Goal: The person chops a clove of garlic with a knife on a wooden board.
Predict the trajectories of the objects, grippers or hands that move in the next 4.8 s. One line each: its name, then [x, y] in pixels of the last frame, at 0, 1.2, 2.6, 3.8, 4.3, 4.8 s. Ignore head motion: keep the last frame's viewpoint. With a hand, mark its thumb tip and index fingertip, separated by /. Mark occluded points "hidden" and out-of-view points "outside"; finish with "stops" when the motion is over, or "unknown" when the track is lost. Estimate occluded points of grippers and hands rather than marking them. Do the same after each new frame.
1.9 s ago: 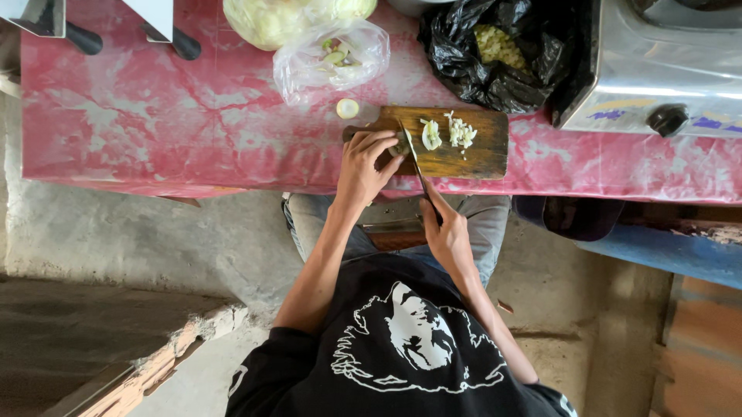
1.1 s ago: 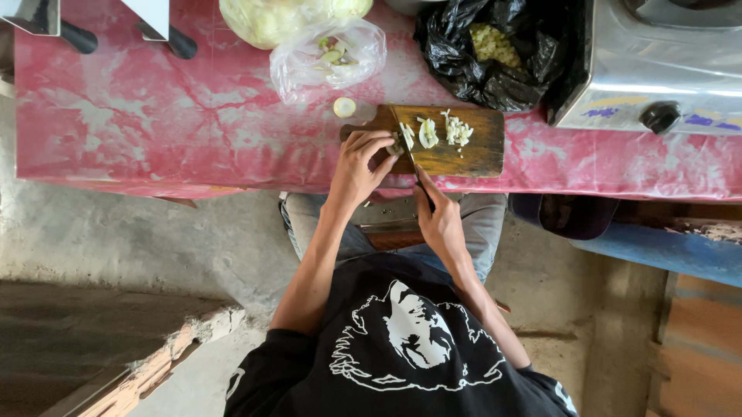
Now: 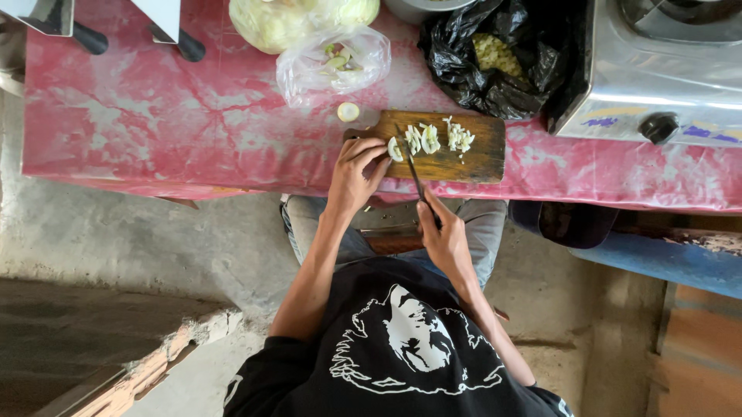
pale garlic piece: [393, 149] [388, 147] [412, 138] stops
round pale garlic piece: [348, 112] [348, 112] [350, 104] [391, 152] stops
left hand: [388, 160]/[385, 148] [384, 158]/[384, 148] [356, 113]/[352, 97] [388, 162]/[386, 144] stops

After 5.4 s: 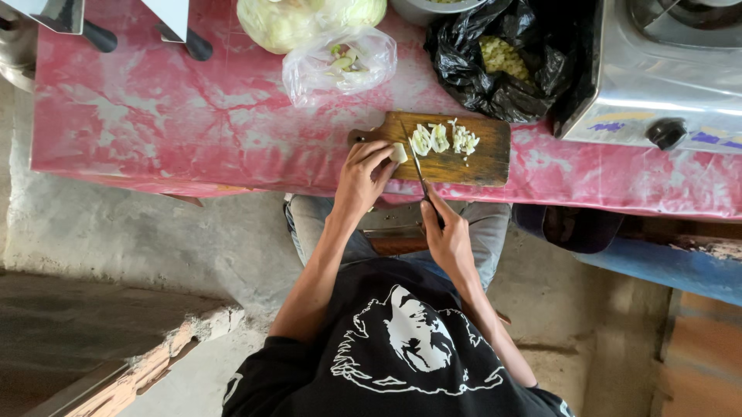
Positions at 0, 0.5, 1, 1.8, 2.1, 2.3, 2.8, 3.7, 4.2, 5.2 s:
black-handled kitchen knife: [422, 181] [417, 178] [414, 183] [415, 182] [412, 175] [419, 173] [412, 177] [411, 177] [407, 176] [406, 176]
right hand: [423, 205]/[429, 182] [419, 200]/[422, 178] [419, 208]/[422, 188] [419, 206]/[421, 185] [413, 197]/[419, 177] [421, 195]/[425, 172] [415, 200]/[418, 175] [416, 201]/[417, 179] stops

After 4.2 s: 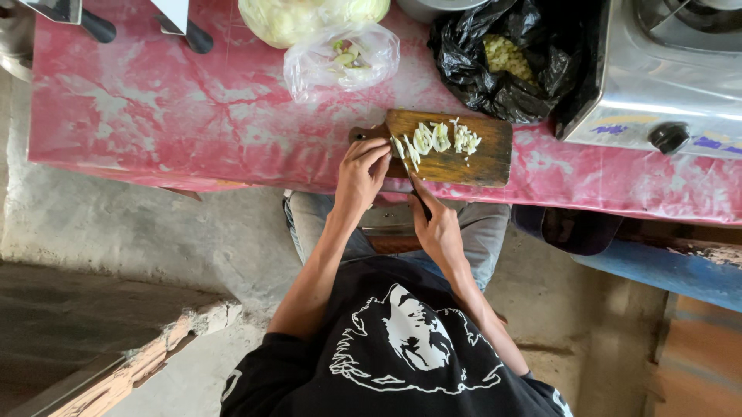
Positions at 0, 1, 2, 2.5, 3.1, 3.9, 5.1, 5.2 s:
black-handled kitchen knife: [409, 176] [408, 176] [408, 178] [406, 178] [418, 177] [421, 183] [424, 185] [427, 186]
left hand: [388, 154]/[388, 146] [385, 155]/[386, 147] [385, 157]/[386, 150] [383, 157]/[383, 150] [392, 156]/[389, 140] [406, 150]/[403, 139] [420, 163]/[414, 157] [425, 175]/[418, 167]
right hand: [415, 201]/[417, 179] [412, 201]/[414, 178] [413, 205]/[414, 180] [410, 203]/[413, 179] [423, 201]/[420, 181] [419, 201]/[424, 176] [420, 202]/[428, 175] [423, 198]/[431, 172]

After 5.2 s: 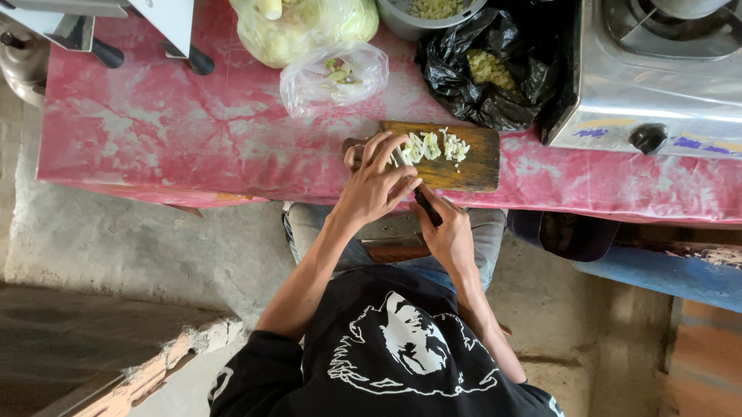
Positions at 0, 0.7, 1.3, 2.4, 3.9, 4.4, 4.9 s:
black-handled kitchen knife: [417, 195] [452, 181] [426, 188] [452, 190] stops
round pale garlic piece: [395, 158] [403, 162] [397, 158] [405, 154] [419, 156] stops
left hand: [415, 185]/[409, 177] [410, 180]/[401, 150] [401, 177]/[396, 148] [416, 170]/[415, 164] [422, 165]/[423, 159] stops
right hand: [413, 206]/[421, 181] [453, 199]/[456, 182] [428, 210]/[430, 192] [454, 215]/[454, 198] [452, 221]/[455, 203] [450, 218]/[460, 197] [458, 220]/[461, 203]

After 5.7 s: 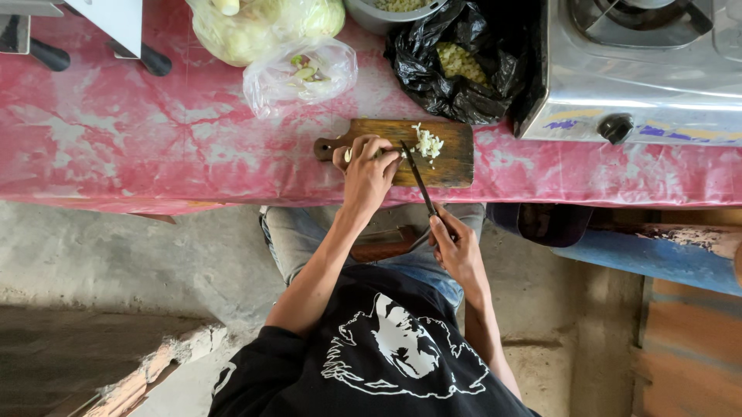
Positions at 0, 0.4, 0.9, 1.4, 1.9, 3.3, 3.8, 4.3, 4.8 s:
round pale garlic piece: [392, 153] [393, 150] [392, 151] [393, 150] [374, 145] [394, 146] [394, 149] [386, 147] [389, 145]
left hand: [397, 163]/[398, 155] [398, 160]/[398, 157] [397, 163]/[398, 158] [398, 161]/[399, 158] [380, 157]/[376, 148] [399, 157]/[399, 153] [397, 161]/[397, 148] [392, 158]/[390, 153] [396, 149]/[393, 149]

